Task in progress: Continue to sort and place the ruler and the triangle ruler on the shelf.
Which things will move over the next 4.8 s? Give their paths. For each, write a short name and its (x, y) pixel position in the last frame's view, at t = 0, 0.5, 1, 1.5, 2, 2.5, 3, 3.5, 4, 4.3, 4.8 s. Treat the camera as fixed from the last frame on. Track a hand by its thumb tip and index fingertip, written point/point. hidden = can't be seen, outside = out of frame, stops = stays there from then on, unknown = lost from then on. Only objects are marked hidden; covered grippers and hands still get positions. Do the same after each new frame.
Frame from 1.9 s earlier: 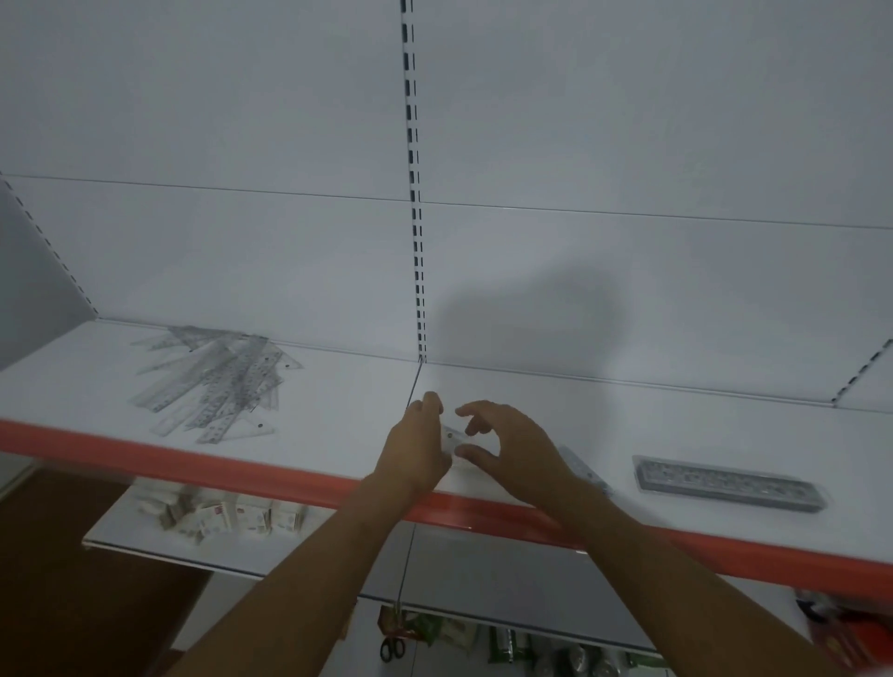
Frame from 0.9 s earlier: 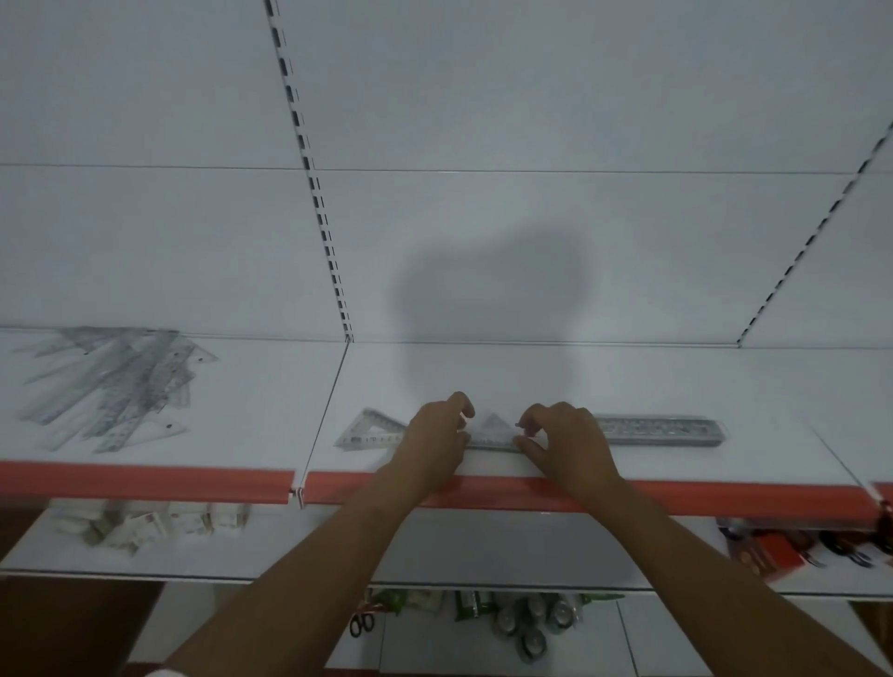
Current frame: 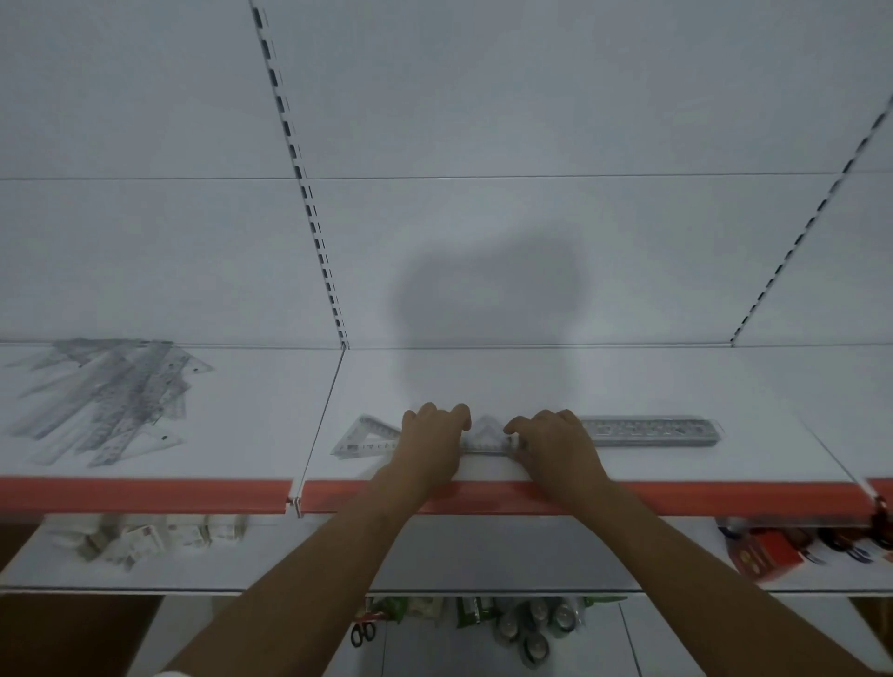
left hand: (445, 433)/(464, 415) (464, 448)/(451, 412) (367, 453)/(348, 401) (346, 445)/(350, 421) (330, 450)/(318, 417) outside outside outside outside outside (39, 418)/(48, 396)
right hand: (511, 436)/(505, 422) (570, 444)/(556, 399) (571, 445)/(546, 404) (570, 444)/(548, 400) (405, 401)/(401, 368) outside outside outside outside outside/(14, 372) (92, 417)/(141, 400)

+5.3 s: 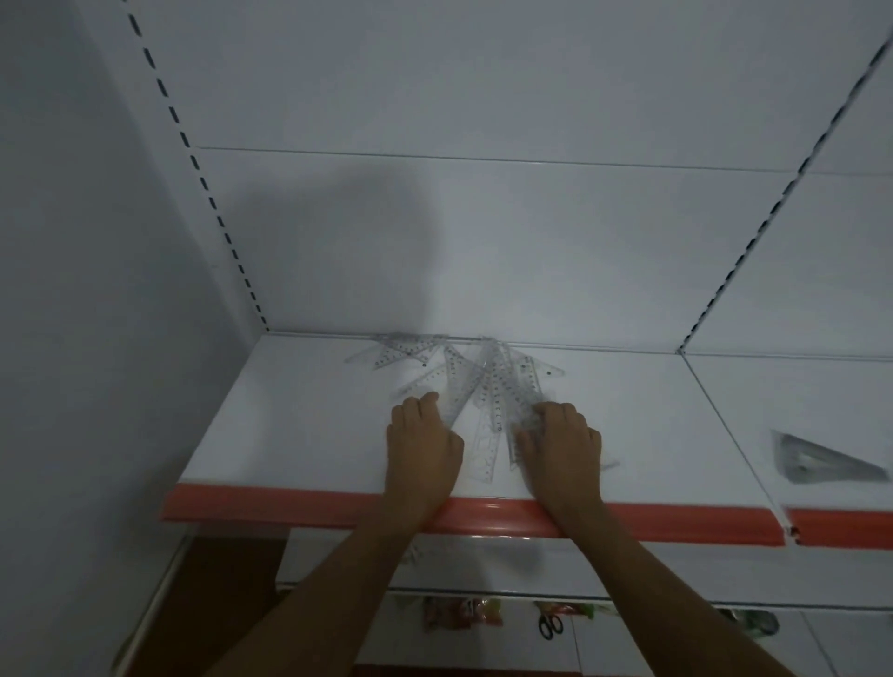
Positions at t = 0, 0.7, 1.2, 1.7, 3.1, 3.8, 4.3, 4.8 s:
clear straight ruler: (465, 391) (458, 351) (473, 348) (722, 376) outside outside outside (866, 371)
long clear triangle ruler: (519, 398) (525, 389) (525, 391) (715, 454) outside outside outside outside
left hand: (445, 438)/(435, 401) (433, 418)/(435, 388) (452, 392)/(451, 386) (652, 404)/(647, 412) outside outside outside (846, 442)/(828, 429)
right hand: (519, 425)/(535, 411) (543, 417)/(550, 423) (530, 413)/(548, 404) (707, 467)/(762, 437) outside outside outside outside

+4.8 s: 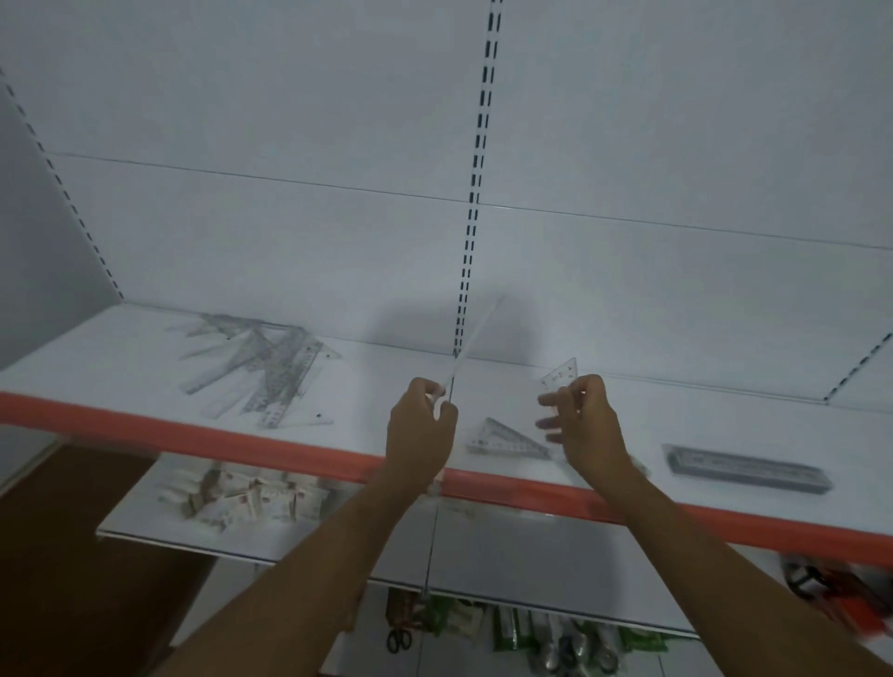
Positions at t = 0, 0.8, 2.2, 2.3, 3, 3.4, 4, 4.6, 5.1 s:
clear straight ruler: (472, 348) (472, 367) (622, 412) (656, 422) outside outside outside outside outside
long clear triangle ruler: (562, 378) (503, 426) (519, 442) stops
left hand: (445, 400)/(441, 391) (428, 409)/(423, 399) (533, 431)/(522, 428) (556, 433)/(546, 436) (823, 595)/(844, 565) outside outside (767, 469)/(751, 444) (735, 459)/(717, 436)
right hand: (559, 384)/(563, 395) (502, 434)/(502, 391) (582, 424)/(568, 413) (609, 428)/(596, 423) outside outside outside (869, 500)/(865, 473) (825, 474)/(814, 452)

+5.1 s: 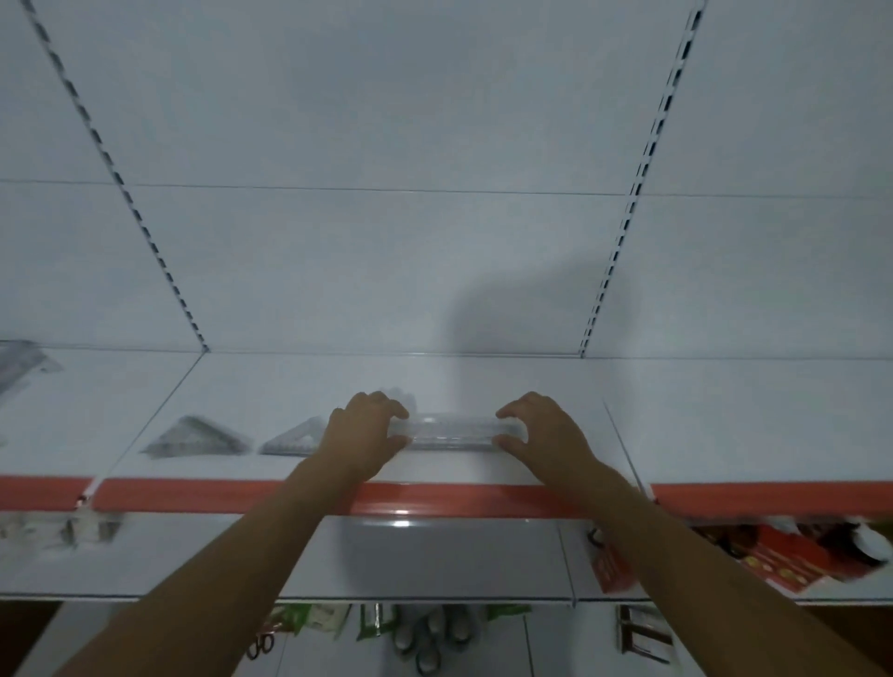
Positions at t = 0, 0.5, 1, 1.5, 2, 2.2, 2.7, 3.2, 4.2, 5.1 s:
left hand: (410, 430)/(406, 407) (404, 435)/(404, 415) (393, 448)/(396, 424) (387, 448)/(386, 430) (367, 424)/(349, 395) (227, 446)/(214, 426) outside outside outside outside
right hand: (495, 434)/(498, 411) (492, 436)/(494, 415) (498, 439)/(491, 417) (497, 445)/(481, 424) (423, 387)/(436, 376) (287, 400)/(292, 391) outside outside outside outside

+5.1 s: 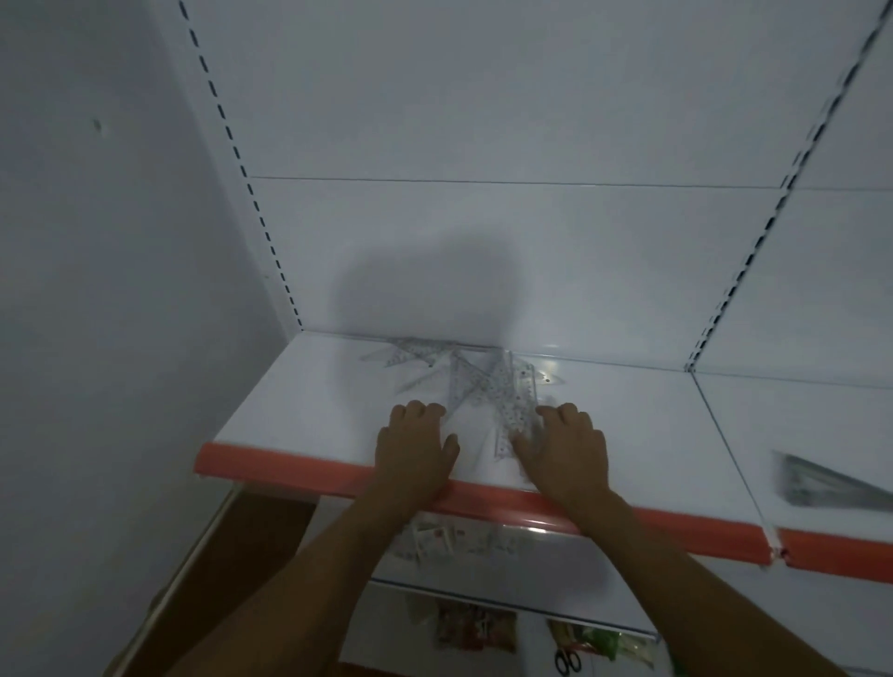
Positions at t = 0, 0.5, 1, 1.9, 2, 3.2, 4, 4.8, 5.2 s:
clear straight stencil ruler: hidden (468, 382) (454, 373) (464, 383) (465, 382) (797, 500) hidden hidden outside
small clear triangle ruler: hidden hidden (536, 416) (545, 424) (546, 424) (858, 566) hidden hidden hidden
left hand: (454, 428)/(440, 402) (448, 411)/(437, 392) (429, 404)/(433, 396) (447, 414)/(440, 394) (448, 413)/(440, 396) (719, 501)/(709, 494) outside outside outside
right hand: (514, 429)/(538, 410) (522, 426)/(539, 425) (520, 426)/(540, 415) (538, 419)/(547, 414) (536, 420)/(545, 410) (864, 587)/outside unknown

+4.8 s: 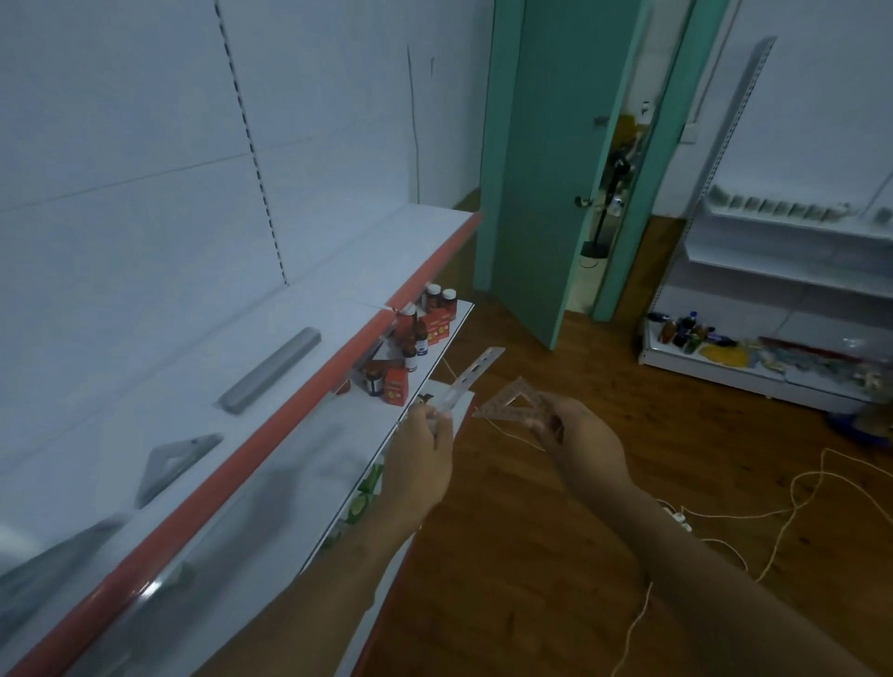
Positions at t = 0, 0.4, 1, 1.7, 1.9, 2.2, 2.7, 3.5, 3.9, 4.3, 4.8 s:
clear straight stencil ruler: (466, 381) (443, 324) (211, 375) (103, 421) (115, 426) (125, 426) (169, 412) (269, 363) (266, 370) (260, 377) (260, 377)
small clear triangle ruler: (515, 403) (487, 336) (266, 387) (167, 445) (171, 449) (169, 455) (179, 437) stops
left hand: (445, 408)/(441, 413) (438, 348)/(431, 355) (205, 413)/(203, 424) (98, 466)/(119, 481) (114, 462)/(130, 482) (123, 462)/(135, 481) (168, 435)/(135, 432) (248, 369)/(228, 362) (240, 379)/(230, 373) (246, 377)/(222, 369) outside
right hand: (528, 417)/(535, 390) (494, 346)/(493, 325) (283, 387)/(274, 368) (193, 444)/(197, 429) (195, 450)/(197, 433) (198, 462)/(197, 438) (202, 382)/(187, 367) (285, 341)/(272, 330) (285, 348)/(272, 341) (278, 345)/(262, 333) outside

